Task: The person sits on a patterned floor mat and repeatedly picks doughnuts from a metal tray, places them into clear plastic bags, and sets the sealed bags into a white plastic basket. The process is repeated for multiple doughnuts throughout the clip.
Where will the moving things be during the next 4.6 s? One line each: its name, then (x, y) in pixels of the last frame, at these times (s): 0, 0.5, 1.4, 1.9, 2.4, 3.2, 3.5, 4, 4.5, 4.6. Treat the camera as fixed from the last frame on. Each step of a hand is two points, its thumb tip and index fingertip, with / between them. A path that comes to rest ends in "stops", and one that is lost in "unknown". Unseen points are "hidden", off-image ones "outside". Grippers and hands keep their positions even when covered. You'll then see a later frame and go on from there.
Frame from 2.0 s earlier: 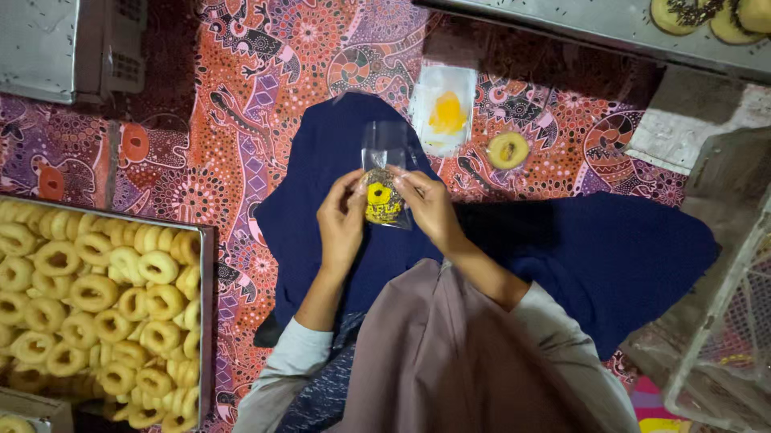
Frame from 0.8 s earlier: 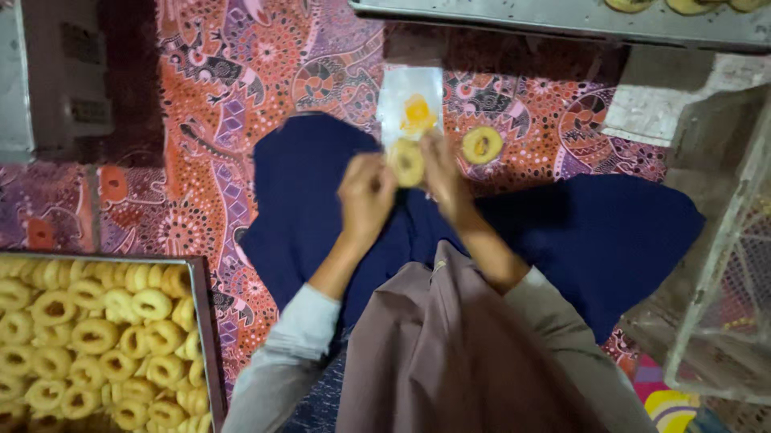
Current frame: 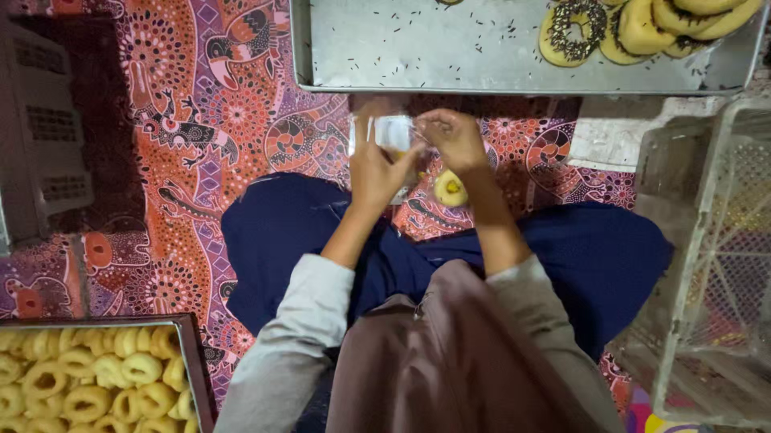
chocolate sprinkle doughnut: hidden hidden outside (482, 156) (461, 144) (311, 303) (311, 293) (323, 283) (297, 267) (314, 272)
clear plastic bag with yellow logo: (404, 142) (450, 176) (474, 102) (465, 118) (468, 164) (312, 280) (309, 288) (317, 268) (295, 269) (313, 271)
left hand: (414, 147)/(392, 121) (428, 155)/(430, 147) (456, 76)/(472, 74) (412, 93)/(442, 72) (488, 231)/(497, 207) (291, 267)/(297, 253) (298, 274)/(299, 262) (251, 278)/(253, 258) (262, 290)/(274, 296) (279, 282)/(288, 291)
right hand: (419, 123)/(416, 121) (480, 174)/(479, 163) (682, 23)/outside (484, 190)/(514, 139) (474, 191)/(496, 136) (309, 298)/(299, 293) (307, 268)/(282, 245) (336, 274)/(322, 251) (316, 258)/(327, 261) (333, 253)/(342, 255)

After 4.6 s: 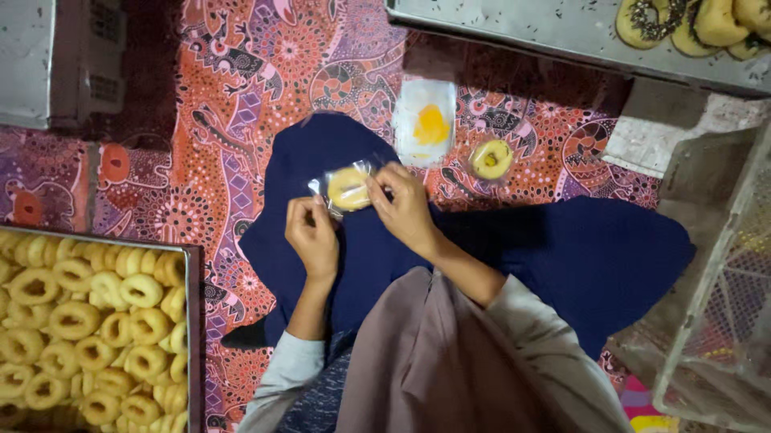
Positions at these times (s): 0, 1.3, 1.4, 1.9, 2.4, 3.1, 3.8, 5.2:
bagged doughnut: (492, 159) (678, 240) hidden hidden hidden hidden hidden hidden
chocolate sprinkle doughnut: (349, 189) (700, 243) outside hidden hidden hidden hidden hidden
clear plastic bag with yellow logo: (349, 188) (700, 243) outside hidden hidden hidden hidden hidden
chocolate sprinkle doughnut: outside outside outside outside outside outside (607, 88) (355, 184)
clear plastic bag with yellow logo: hidden hidden hidden (428, 119) (495, 117) (527, 72) (520, 46) (367, 169)
left hand: (316, 190)/(322, 201) (483, 122)/(477, 116) (441, 105)/(432, 94) (419, 91)/(416, 91) (478, 100)/(476, 69) (512, 67)/(507, 34) (463, 10)/(500, 0) (343, 161)/(348, 150)
right hand: (370, 175)/(377, 179) (701, 257)/(701, 245) (754, 312)/outside (669, 275)/(720, 253) (507, 121)/(511, 106) (525, 129)/(530, 108) (545, 131)/(594, 86) (413, 105)/(407, 79)

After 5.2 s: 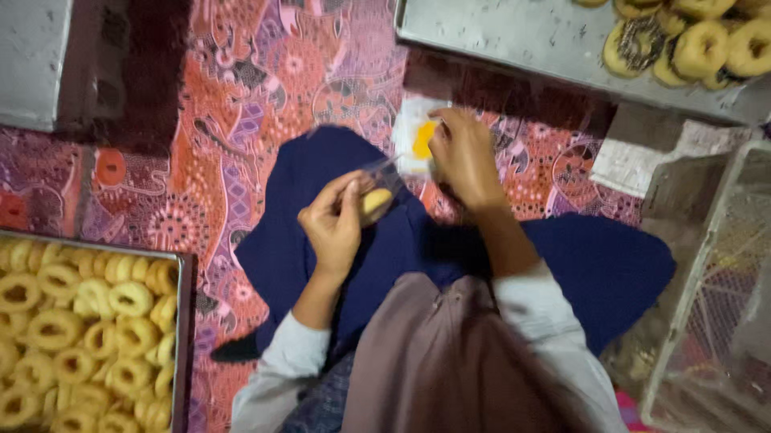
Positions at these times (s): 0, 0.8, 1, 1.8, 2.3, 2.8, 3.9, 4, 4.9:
chocolate sprinkle doughnut: (375, 203) (368, 213) (369, 219) (596, 162) (528, 180) stops
clear plastic bag with yellow logo: (378, 190) (362, 196) (365, 203) (590, 162) hidden hidden (528, 180) stops
chocolate sprinkle doughnut: (700, 51) (700, 51) (700, 51) (700, 51) (700, 51) (700, 51) (652, 141) (619, 116) (456, 156)
clear plastic bag with yellow logo: hidden (464, 155) (464, 155) (503, 148) (520, 136) (562, 144) (529, 88) (538, 88) (454, 154)
left hand: (354, 182)/(359, 172) (314, 196)/(287, 177) (339, 194)/(343, 192) (522, 160)/(528, 135) (499, 134)/(493, 126) (531, 140)/(531, 135) (484, 53)/(521, 47) (490, 57)/(529, 37) (428, 174)/(407, 137)
right hand: (422, 132)/(419, 108) (376, 206)/(364, 186) (379, 184)/(364, 184) (604, 166)/(605, 156) (530, 149)/(537, 135) (559, 164)/(559, 148) (581, 156)/(643, 124) (560, 140)/(628, 107) (461, 162)/(468, 136)

